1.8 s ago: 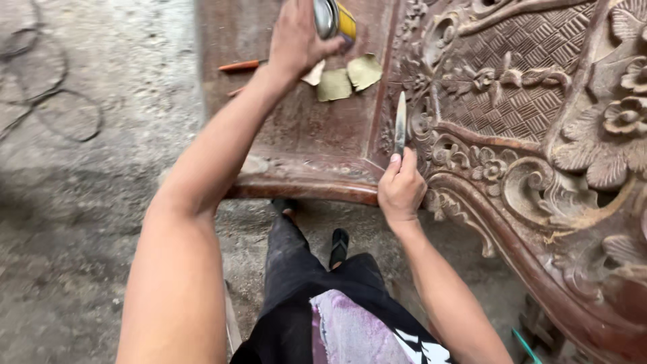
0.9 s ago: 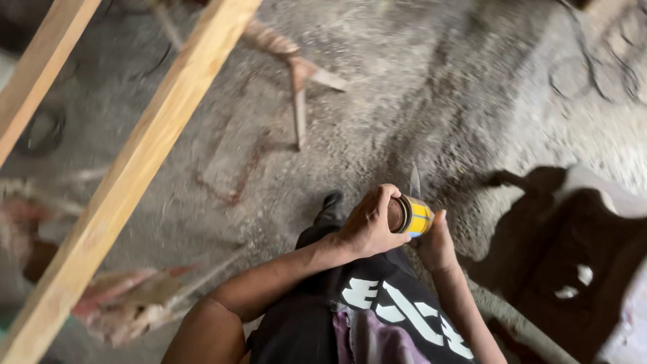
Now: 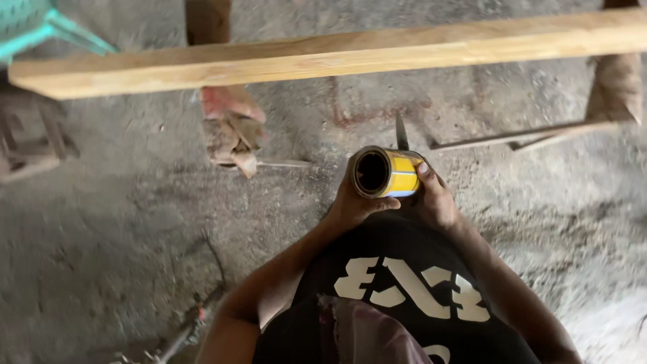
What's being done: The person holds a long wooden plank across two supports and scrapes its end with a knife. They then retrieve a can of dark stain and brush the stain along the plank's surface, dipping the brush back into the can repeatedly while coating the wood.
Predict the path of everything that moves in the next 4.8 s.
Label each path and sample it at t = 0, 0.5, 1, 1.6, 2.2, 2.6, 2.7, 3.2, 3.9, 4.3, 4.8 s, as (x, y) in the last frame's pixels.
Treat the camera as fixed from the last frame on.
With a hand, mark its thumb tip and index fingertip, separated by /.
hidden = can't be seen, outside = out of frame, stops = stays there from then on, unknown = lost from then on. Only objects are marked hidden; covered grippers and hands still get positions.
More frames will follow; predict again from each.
small yellow tin can: (386, 173) (331, 119) (350, 102) (318, 88) (286, 104) (265, 120) (265, 120) (264, 121) (271, 123) stops
knife with dark handle: (402, 140) (396, 86) (376, 75) (354, 63) (339, 48) (325, 47) (333, 39) (312, 47) (315, 54) (321, 44) (321, 42)
left hand: (395, 203)/(373, 155) (346, 127)/(307, 103) (364, 124)/(327, 89) (329, 108)/(293, 75) (303, 115)/(264, 97) (290, 125)/(247, 116) (288, 124)/(245, 117) (288, 124)/(245, 117) (293, 127)/(253, 119) stops
right hand: (423, 166)/(398, 161) (412, 80)/(405, 78) (362, 98)/(350, 86) (370, 55)/(365, 54) (359, 50)/(340, 43) (339, 46)/(327, 46) (340, 41)/(326, 43) (331, 45)/(316, 45) (329, 51)/(316, 49) (337, 48)/(324, 45) (338, 51)/(325, 46)

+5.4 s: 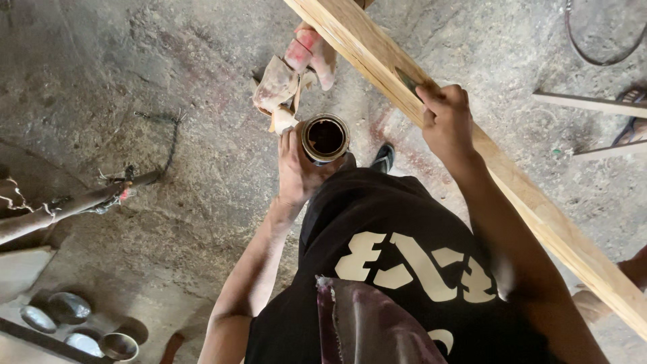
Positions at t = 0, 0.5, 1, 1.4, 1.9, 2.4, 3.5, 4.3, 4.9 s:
small yellow tin can: (325, 140) (312, 137) (310, 136) (309, 133) (321, 123) (354, 114) (176, 40) (151, 30) (184, 41)
knife with dark handle: (412, 87) (412, 87) (406, 66) (408, 80) (461, 134) (480, 136) outside outside outside
left hand: (340, 159)/(310, 122) (329, 156)/(295, 121) (327, 156)/(294, 123) (329, 154)/(293, 120) (337, 147)/(305, 107) (370, 139)/(341, 93) (205, 61)/(150, 20) (182, 51)/(130, 14) (207, 64)/(167, 19)
right hand: (430, 105)/(420, 87) (424, 103)/(415, 87) (415, 94)/(408, 73) (420, 104)/(411, 87) (466, 145)/(465, 132) (484, 144)/(483, 130) outside outside outside

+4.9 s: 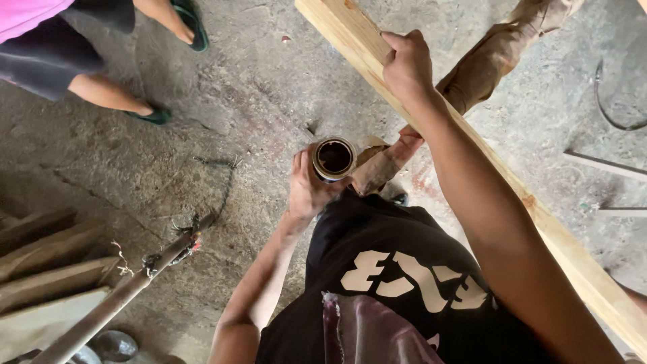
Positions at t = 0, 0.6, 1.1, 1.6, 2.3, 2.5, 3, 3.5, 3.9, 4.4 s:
small yellow tin can: (333, 160) (327, 169) (332, 158) (388, 161) (353, 151) (346, 162) (345, 176) (337, 174) (334, 172) (349, 169)
knife with dark handle: (383, 35) (365, 32) (384, 52) (473, 145) (438, 95) (430, 58) (379, 20) (375, 18) (376, 16) (479, 191)
left hand: (349, 177)/(321, 143) (345, 185)/(315, 154) (351, 176)/(327, 143) (401, 187)/(381, 143) (376, 174)/(345, 141) (367, 179)/(337, 152) (371, 187)/(332, 167) (363, 185)/(323, 166) (359, 185)/(320, 166) (366, 183)/(346, 151)
right hand: (390, 45)/(379, 27) (373, 38)/(365, 19) (388, 70)/(388, 59) (476, 161)/(477, 145) (448, 106)/(444, 91) (443, 73)/(434, 61) (393, 27)/(379, 15) (402, 21)/(381, 16) (395, 17)/(378, 15) (488, 205)/(485, 194)

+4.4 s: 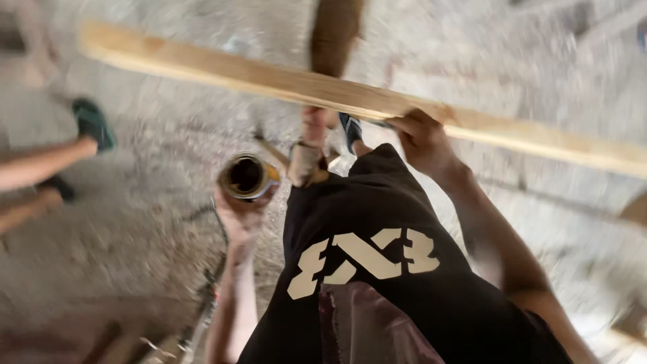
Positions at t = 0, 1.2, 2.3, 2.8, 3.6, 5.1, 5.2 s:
small yellow tin can: (249, 178) (431, 183) (428, 150) (447, 154) (548, 149) (561, 166) (562, 165)
knife with dark handle: (382, 122) (523, 137) (546, 163) (566, 171) (562, 167) (590, 169) (584, 166)
left hand: (271, 181)/(236, 163) (455, 195)/(418, 168) (445, 170)/(424, 134) (460, 180)/(444, 132) (540, 174)/(551, 128) (532, 182)/(589, 144) (531, 181)/(588, 143)
right hand: (399, 129)/(389, 122) (529, 144)/(526, 136) (554, 172)/(551, 160) (571, 181)/(566, 172) (567, 186)/(565, 172) (596, 179)/(598, 171) (584, 182)/(592, 170)

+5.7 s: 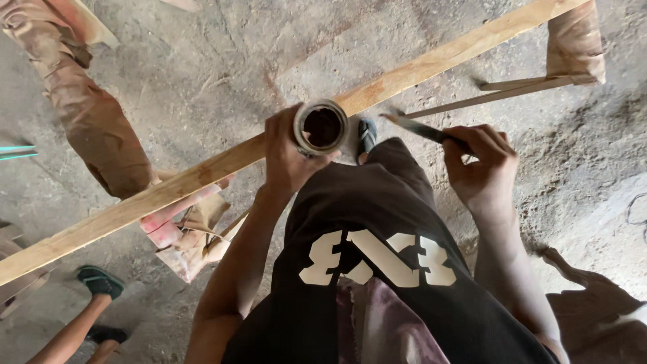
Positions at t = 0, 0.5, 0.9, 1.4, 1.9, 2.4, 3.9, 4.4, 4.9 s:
small yellow tin can: (321, 127) (335, 94) (329, 106) (331, 105) (333, 103) (335, 104) (328, 110) (323, 110) (318, 111)
knife with dark handle: (429, 132) (472, 80) (472, 71) (455, 63) (453, 66) (452, 65) (453, 81) (456, 84) (505, 52)
left hand: (335, 149)/(300, 105) (358, 113)/(318, 78) (354, 122)/(319, 91) (355, 121)/(321, 89) (356, 120)/(321, 86) (360, 121)/(324, 87) (356, 127)/(318, 94) (349, 127)/(313, 96) (342, 128)/(308, 98)
right hand: (451, 136)/(448, 133) (488, 88)/(485, 74) (487, 74)/(484, 72) (473, 74)/(461, 61) (469, 77)/(457, 66) (465, 73)/(450, 62) (479, 86)/(468, 83) (467, 87)/(457, 92) (516, 64)/(511, 57)

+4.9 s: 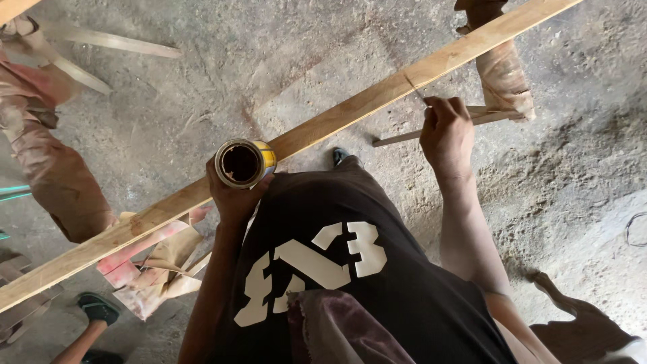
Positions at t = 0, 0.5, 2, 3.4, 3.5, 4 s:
small yellow tin can: (244, 163) (242, 164) (293, 135) stops
knife with dark handle: (422, 97) (375, 123) (436, 111) (434, 92) (419, 102) (446, 98)
left hand: (270, 175)/(232, 152) (269, 177)/(228, 154) (312, 156)/(291, 122) stops
right hand: (433, 108)/(428, 101) (386, 130)/(377, 123) (441, 123)/(438, 111) (426, 107)/(431, 92) (407, 119)/(413, 103) (445, 115)/(445, 102)

